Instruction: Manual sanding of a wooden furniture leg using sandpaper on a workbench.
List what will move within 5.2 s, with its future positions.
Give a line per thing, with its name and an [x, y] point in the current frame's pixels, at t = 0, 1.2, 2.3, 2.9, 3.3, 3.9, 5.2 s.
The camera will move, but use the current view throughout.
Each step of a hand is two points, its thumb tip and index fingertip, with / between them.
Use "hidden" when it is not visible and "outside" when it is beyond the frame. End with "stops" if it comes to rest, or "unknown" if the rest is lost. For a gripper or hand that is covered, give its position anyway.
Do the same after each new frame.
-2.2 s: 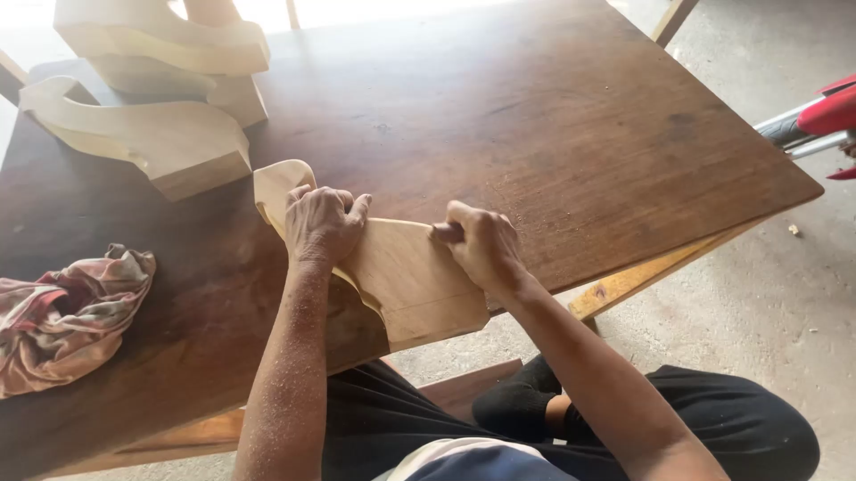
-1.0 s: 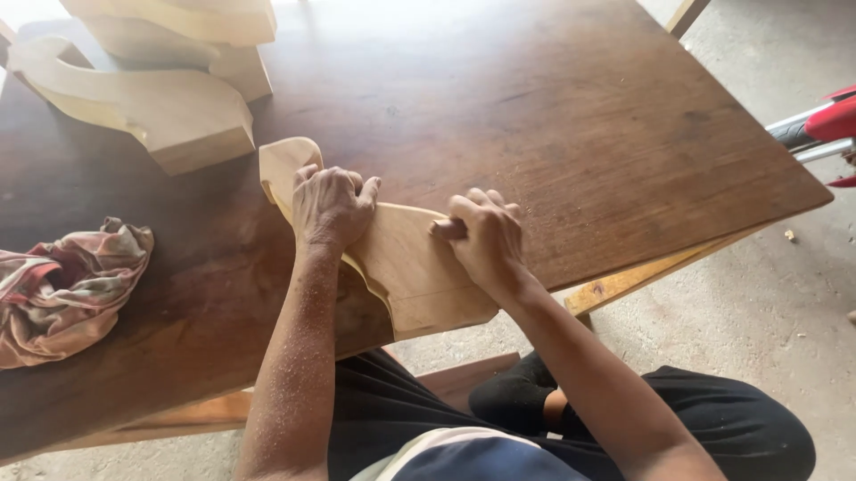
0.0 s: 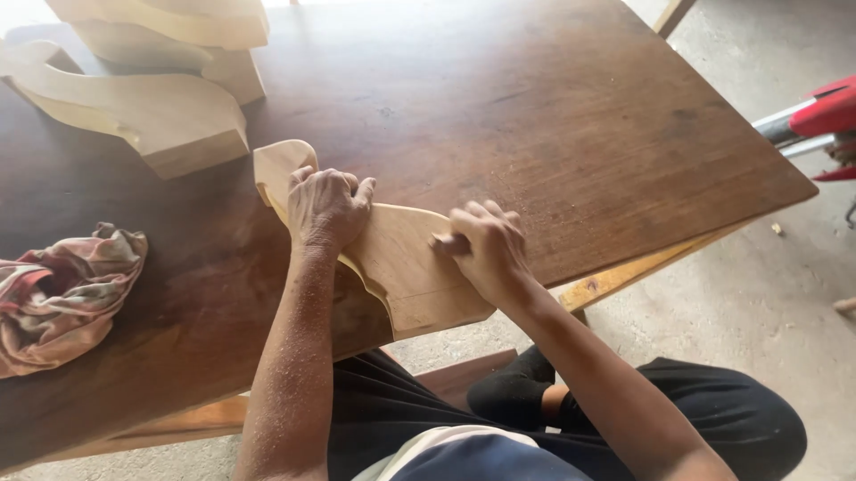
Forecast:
curved wooden furniture leg: [389, 250] [389, 245] [379, 237] [382, 235] [379, 238] [378, 229] [394, 264]
small folded piece of sandpaper: [447, 243] [427, 242] [430, 281] [427, 283] [422, 289] [383, 273] [444, 279]
left hand: [371, 180]/[359, 206] [378, 176]/[364, 200] [371, 171]/[352, 195] [373, 169]/[359, 200] [371, 172]/[356, 200] [378, 176]/[362, 201] [313, 191]/[281, 180]
right hand: [440, 238]/[456, 241] [425, 230]/[441, 243] [428, 274]/[441, 270] [418, 278]/[433, 275] [415, 282]/[428, 277] [382, 268]/[390, 264] [437, 263]/[461, 277]

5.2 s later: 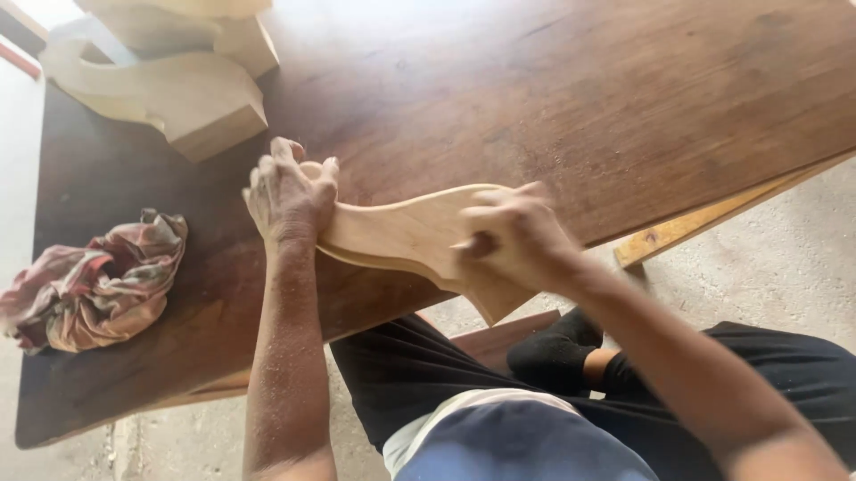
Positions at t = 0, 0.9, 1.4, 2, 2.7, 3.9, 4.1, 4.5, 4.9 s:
curved wooden furniture leg: [421, 232] [418, 229] [420, 231] [419, 245] [406, 236] [433, 235] [431, 248] [426, 236] [424, 240]
small folded piece of sandpaper: [472, 247] [444, 253] [440, 254] [379, 237] [409, 245] [479, 265] [420, 241] [470, 237] [466, 222]
left hand: [330, 163]/[298, 155] [324, 157]/[305, 167] [330, 162]/[310, 170] [332, 165]/[309, 173] [332, 163]/[308, 171] [331, 165]/[310, 172] stops
right hand: [464, 230]/[490, 244] [434, 254]/[462, 252] [414, 262]/[452, 258] [363, 233]/[393, 235] [395, 249]/[421, 252] [446, 269]/[486, 266] [400, 243]/[435, 245] [445, 240]/[474, 247] [449, 217]/[469, 223]

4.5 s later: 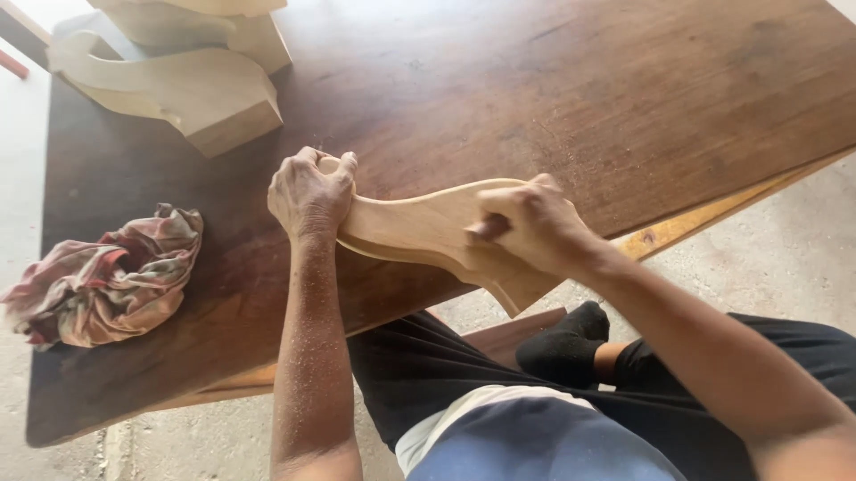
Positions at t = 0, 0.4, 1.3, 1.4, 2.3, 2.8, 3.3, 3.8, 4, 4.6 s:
curved wooden furniture leg: [439, 230] [437, 234] [444, 235] [439, 234] [457, 232] [455, 229] [450, 235] [446, 236] [449, 247] [454, 234]
small folded piece of sandpaper: [486, 228] [481, 215] [475, 208] [435, 195] [532, 230] [525, 211] [473, 186] [442, 186] [468, 198] [539, 238]
right hand: [461, 231]/[490, 237] [464, 210]/[484, 216] [454, 205]/[487, 211] [433, 182]/[446, 200] [510, 226]/[537, 234] [509, 205]/[531, 215] [470, 177]/[485, 188] [450, 188]/[457, 195] [466, 192]/[479, 192] [523, 234]/[548, 246]

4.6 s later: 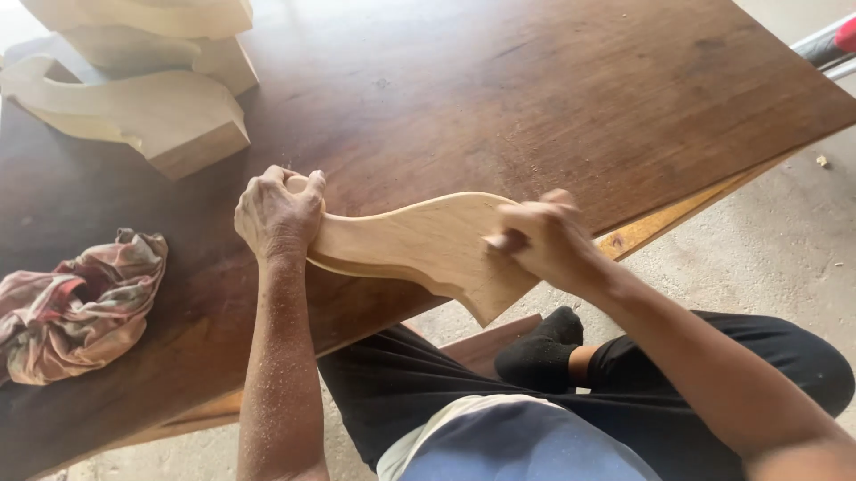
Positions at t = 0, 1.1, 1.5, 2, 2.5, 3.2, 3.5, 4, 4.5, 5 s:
curved wooden furniture leg: [421, 240] [416, 224] [447, 209] [440, 202] [469, 202] [490, 169] [493, 172] [489, 184] [494, 179] [499, 186]
small folded piece of sandpaper: [504, 242] [496, 231] [514, 184] [484, 232] [501, 225] hidden hidden hidden [488, 209] [487, 223]
left hand: [317, 178]/[296, 187] [379, 188]/[346, 165] [426, 167]/[373, 127] [527, 309]/[488, 258] [497, 306]/[418, 221] [505, 305]/[438, 203] [513, 300]/[439, 201] [512, 312]/[443, 215] stops
right hand: [488, 239]/[513, 249] [481, 217]/[504, 237] [503, 175]/[521, 182] [480, 211]/[486, 196] [484, 241]/[507, 205] [481, 215]/[476, 207] [479, 225]/[469, 197] [486, 224]/[477, 214] [481, 203]/[475, 187] [483, 229]/[476, 217]

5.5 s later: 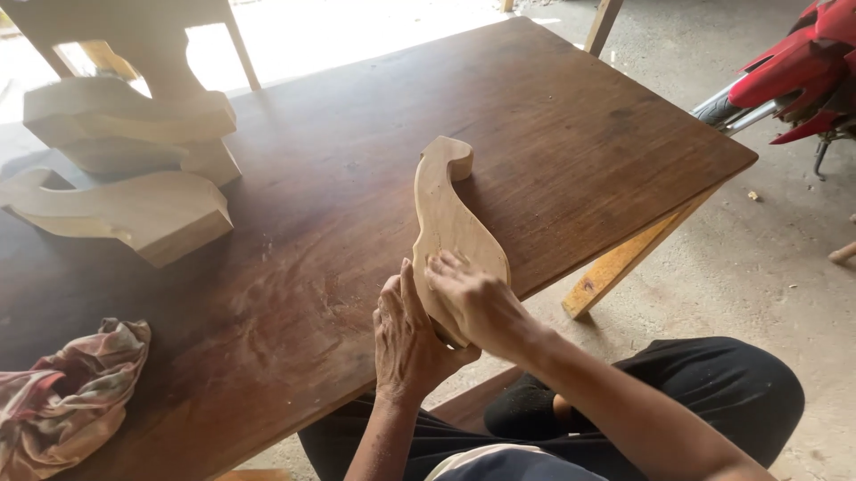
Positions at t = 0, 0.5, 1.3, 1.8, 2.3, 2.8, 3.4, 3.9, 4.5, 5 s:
curved wooden furniture leg: [448, 234] [451, 236] [450, 231] [455, 234] [454, 240] [452, 247] [447, 246] stops
small folded piece of sandpaper: [448, 270] [451, 274] hidden hidden [446, 306] [494, 289] [477, 235] [470, 224] [450, 186] [467, 213]
right hand: [445, 278]/[434, 261] [445, 276]/[436, 266] [423, 242]/[413, 230] [421, 284]/[417, 266] [447, 315]/[437, 298] [482, 295]/[477, 281] [466, 244]/[465, 236] [463, 231]/[457, 220] [442, 201]/[438, 193] [460, 221]/[464, 214]

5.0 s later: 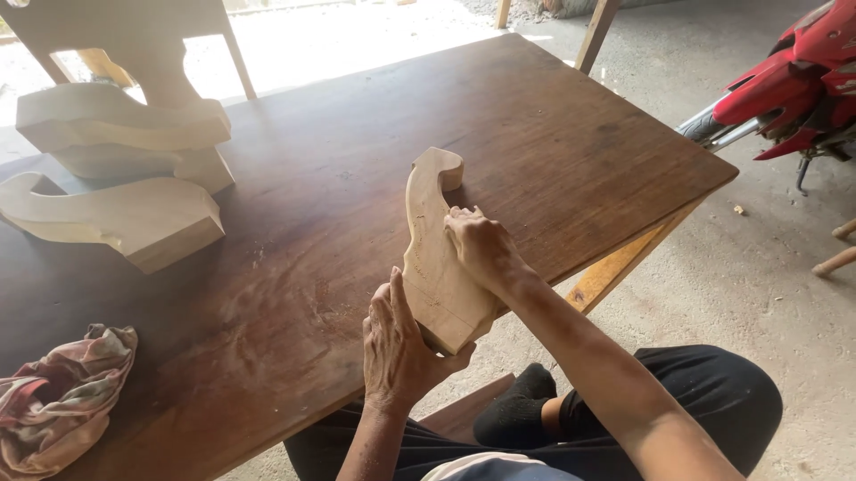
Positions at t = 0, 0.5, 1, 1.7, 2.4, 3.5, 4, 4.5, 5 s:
curved wooden furniture leg: [435, 254] [425, 262] [402, 259] [415, 245] [416, 250] [446, 226] [439, 230] [442, 229] [434, 228]
small folded piece of sandpaper: [459, 220] [443, 229] hidden hidden [386, 244] hidden hidden hidden hidden
left hand: [470, 348]/[392, 270] [461, 366]/[386, 273] [403, 361]/[286, 289] [403, 327]/[290, 266] [398, 331]/[349, 281] [431, 291]/[374, 212] [441, 293]/[376, 211] [443, 301]/[380, 216] [448, 300]/[369, 211]
right hand: [452, 228]/[456, 222] [439, 231]/[435, 221] [413, 243]/[413, 236] [368, 270]/[354, 263] [384, 257]/[376, 253] [460, 238]/[458, 240] [467, 194]/[466, 203] [432, 249]/[422, 239] [410, 263]/[391, 252]

